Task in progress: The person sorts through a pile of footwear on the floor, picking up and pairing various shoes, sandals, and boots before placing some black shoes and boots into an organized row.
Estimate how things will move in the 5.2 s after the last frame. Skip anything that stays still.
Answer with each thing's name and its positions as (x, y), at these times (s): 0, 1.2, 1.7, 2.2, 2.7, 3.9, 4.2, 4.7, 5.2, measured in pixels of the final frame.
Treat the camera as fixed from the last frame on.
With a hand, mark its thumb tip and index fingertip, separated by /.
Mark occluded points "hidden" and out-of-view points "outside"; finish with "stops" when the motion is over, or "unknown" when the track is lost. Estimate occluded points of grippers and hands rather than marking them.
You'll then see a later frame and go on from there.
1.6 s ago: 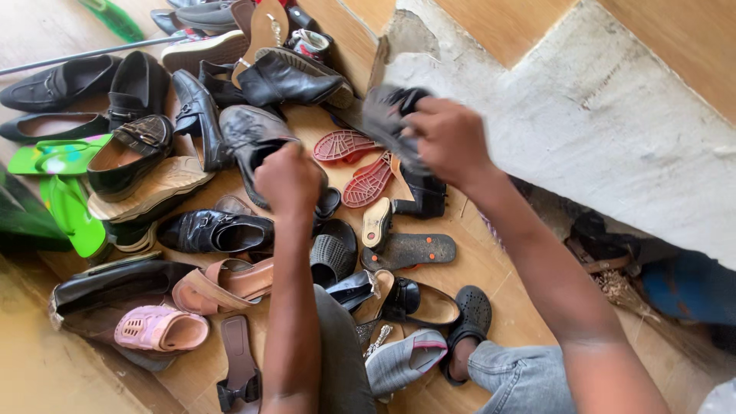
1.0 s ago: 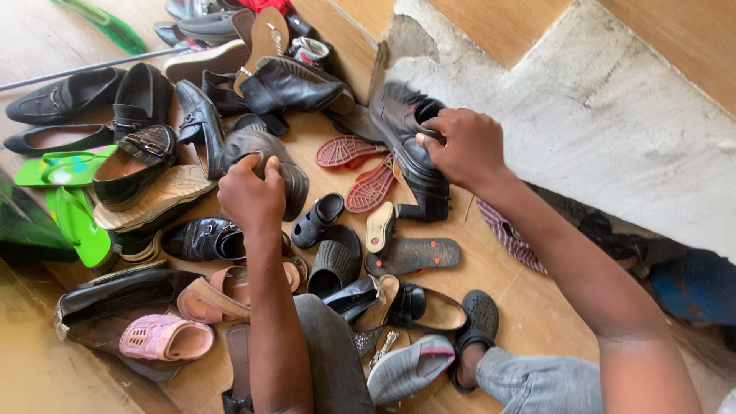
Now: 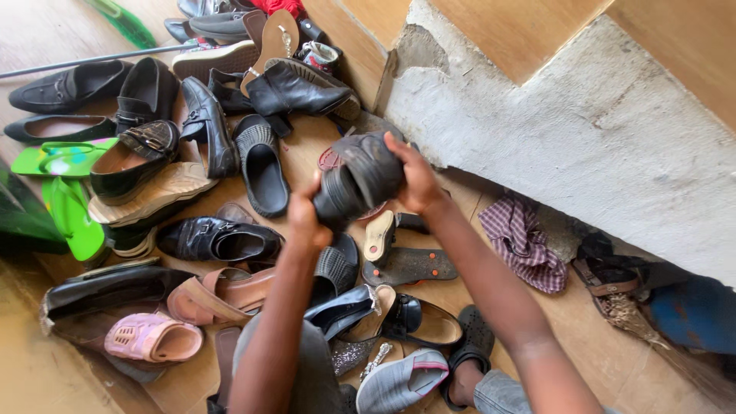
black lace-up shoe: (342, 195) (501, 288) outside outside outside outside outside outside hidden
black lace-up shoe: (373, 164) (619, 371) outside outside outside outside outside outside hidden
left hand: (318, 169)/(332, 170) (503, 326)/(506, 298) outside outside outside outside (568, 402)/(594, 377) (367, 242)/(369, 202) (298, 215)/(297, 182)
right hand: (395, 133)/(378, 139) (583, 384)/(617, 369) outside outside outside outside outside (435, 282)/(446, 256) (345, 207)/(352, 171)

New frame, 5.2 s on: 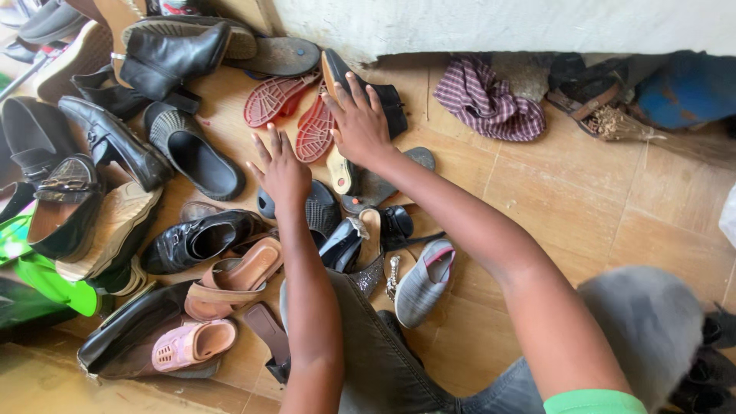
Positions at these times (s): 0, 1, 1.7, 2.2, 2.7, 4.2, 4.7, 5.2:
black block-heel ankle boot: (170, 60) (170, 60) (170, 60) (222, 20) (267, 58) (264, 84) (230, 116) (257, 99)
black block-heel ankle boot: (374, 103) (374, 103) (374, 103) (374, 103) (374, 103) (348, 86) (278, 96) (302, 98)
left hand: (293, 160)/(278, 129) (226, 154)/(206, 130) (257, 35)/(255, 37) (280, 71)/(279, 70) (266, 56)/(267, 62) (234, 81)/(231, 91) (240, 115)/(239, 124) (229, 93)/(230, 110)
right hand: (333, 136)/(326, 97) (276, 98)/(250, 66) (297, 44)/(291, 13) (305, 61)/(291, 17) (320, 38)/(313, 19) (363, 103)/(343, 69) (296, 91)/(272, 76) (301, 97)/(278, 79)

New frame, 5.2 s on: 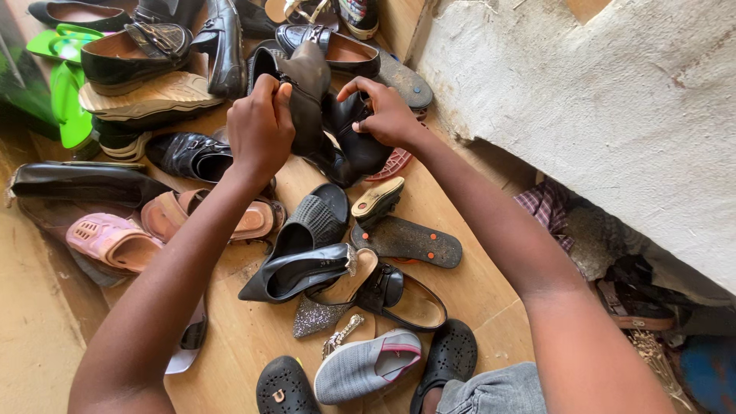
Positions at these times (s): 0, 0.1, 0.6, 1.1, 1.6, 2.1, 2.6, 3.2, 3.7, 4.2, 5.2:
black block-heel ankle boot: (301, 103) (298, 103) (263, 109) (289, 109) (273, 116) (319, 156) (306, 152) (297, 156) (215, 94) (213, 71) (196, 45)
black block-heel ankle boot: (357, 132) (354, 132) (378, 110) (349, 125) (372, 102) (316, 99) (331, 101) (342, 134) (371, 96) (371, 57) (412, 64)
left hand: (287, 85)/(278, 100) (287, 84)/(278, 99) (227, 72)/(225, 84) (276, 99)/(277, 108) (250, 87)/(250, 98) (305, 114)/(304, 121) (304, 120)/(291, 121) (308, 176)/(286, 175) (171, 88)/(180, 105) (148, 52)/(169, 60) (199, 36)/(187, 63)
right hand: (355, 130)/(343, 102) (355, 129)/(345, 102) (383, 112)/(374, 93) (361, 116)/(355, 100) (377, 105)/(366, 90) (346, 120)/(332, 93) (360, 113)/(349, 92) (359, 134)/(359, 113) (409, 84)/(421, 68) (417, 18)/outside (433, 8)/outside

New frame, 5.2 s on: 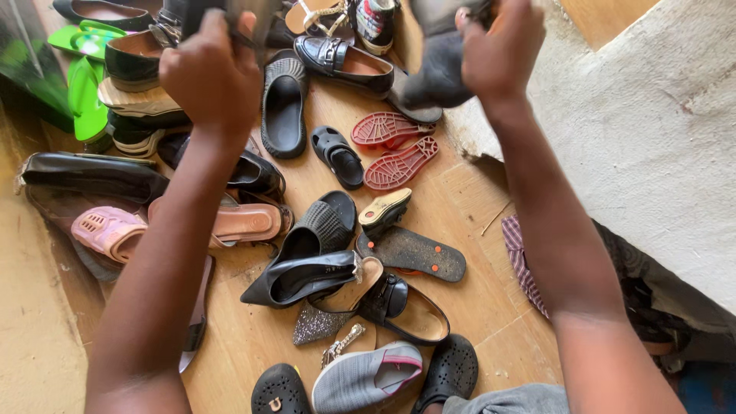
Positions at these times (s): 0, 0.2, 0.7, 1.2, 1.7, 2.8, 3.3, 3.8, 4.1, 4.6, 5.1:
black block-heel ankle boot: (230, 21) (252, 37) (369, 191) (357, 175) (241, 46) (312, 137) (311, 121) (295, 140) (307, 151) (268, 110) (242, 68)
black block-heel ankle boot: (443, 55) (463, 26) (393, 105) (387, 121) (449, 43) (381, 139) (348, 84) (398, 146) (383, 162) (381, 119) (456, 61)
left hand: (236, 12)/(221, 36) (257, 49)/(247, 57) (354, 168)/(352, 164) (348, 133)/(338, 125) (240, 56)/(237, 59) (310, 98)/(302, 92) (324, 95)/(320, 87) (296, 119)/(289, 113) (304, 154)/(283, 145) (258, 112)/(240, 108) (183, 110)/(207, 113)
right hand: (461, 8)/(470, 0) (451, 56)/(440, 24) (422, 93)/(412, 72) (396, 127)/(380, 110) (451, 63)/(449, 46) (383, 115)/(385, 85) (361, 87)/(361, 49) (404, 125)/(411, 109) (370, 167)/(393, 153) (394, 120)/(406, 107) (493, 69)/(487, 45)

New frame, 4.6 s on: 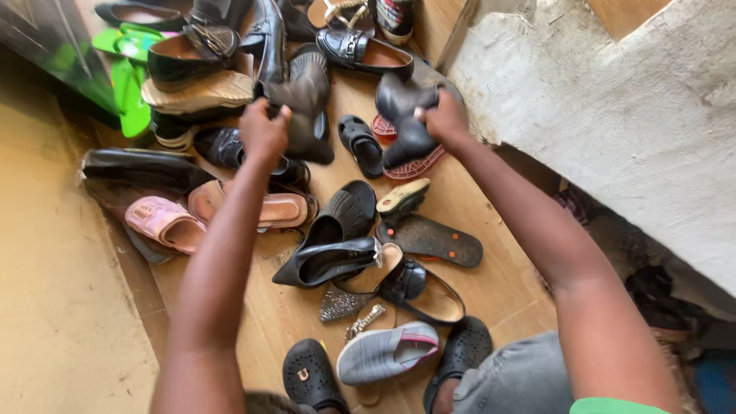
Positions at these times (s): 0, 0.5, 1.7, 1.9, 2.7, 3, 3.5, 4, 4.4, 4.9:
black block-heel ankle boot: (299, 109) (282, 72) (314, 90) (332, 66) (298, 78) (307, 86) (303, 73) (255, 62) (231, 73) (234, 78)
black block-heel ankle boot: (406, 117) (486, 66) (459, 99) (423, 83) (408, 55) (408, 51) (427, 74) (410, 69) (413, 50) (412, 59)
left hand: (290, 112)/(273, 107) (231, 112)/(249, 114) (343, 120)/(378, 93) (332, 105)/(364, 85) (337, 114)/(362, 116) (351, 121)/(374, 129) (339, 121)/(365, 127) (305, 115)/(334, 117) (310, 115)/(340, 117) (328, 115)/(355, 120)
right hand: (418, 119)/(430, 106) (522, 74)/(517, 51) (439, 147)/(414, 137) (433, 159)/(413, 150) (435, 149)/(417, 116) (465, 133)/(444, 106) (444, 134)/(415, 121) (404, 131)/(431, 107) (397, 131)/(419, 103) (411, 166)/(393, 123)

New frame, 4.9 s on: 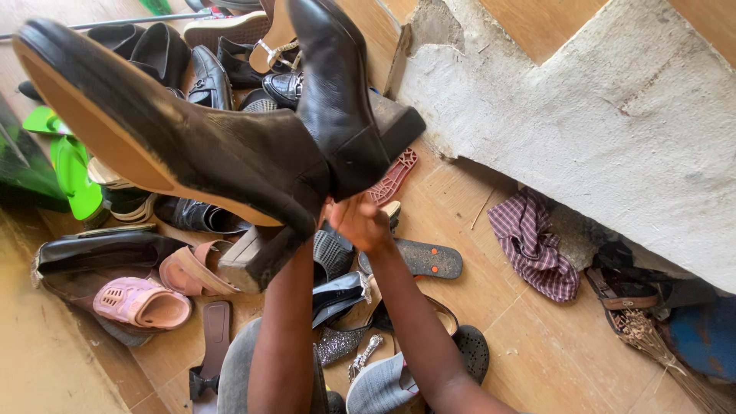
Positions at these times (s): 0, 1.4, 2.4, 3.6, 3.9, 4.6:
black block-heel ankle boot: (195, 149) (286, 113) (323, 176) (301, 177) (291, 134) (191, 138)
black block-heel ankle boot: (343, 103) (398, 126) (377, 179) (366, 186) (376, 167) (439, 193)
left hand: (285, 160)/(309, 159) (291, 137)/(283, 150) (331, 211)/(307, 185) (295, 196)/(311, 205) (263, 171)/(281, 164) (218, 171)/(229, 149)
right hand: (363, 191)/(341, 156) (388, 175)/(400, 168) (384, 198)/(394, 181) (356, 164)/(374, 176) (394, 160)/(394, 165) (419, 169)/(415, 163)

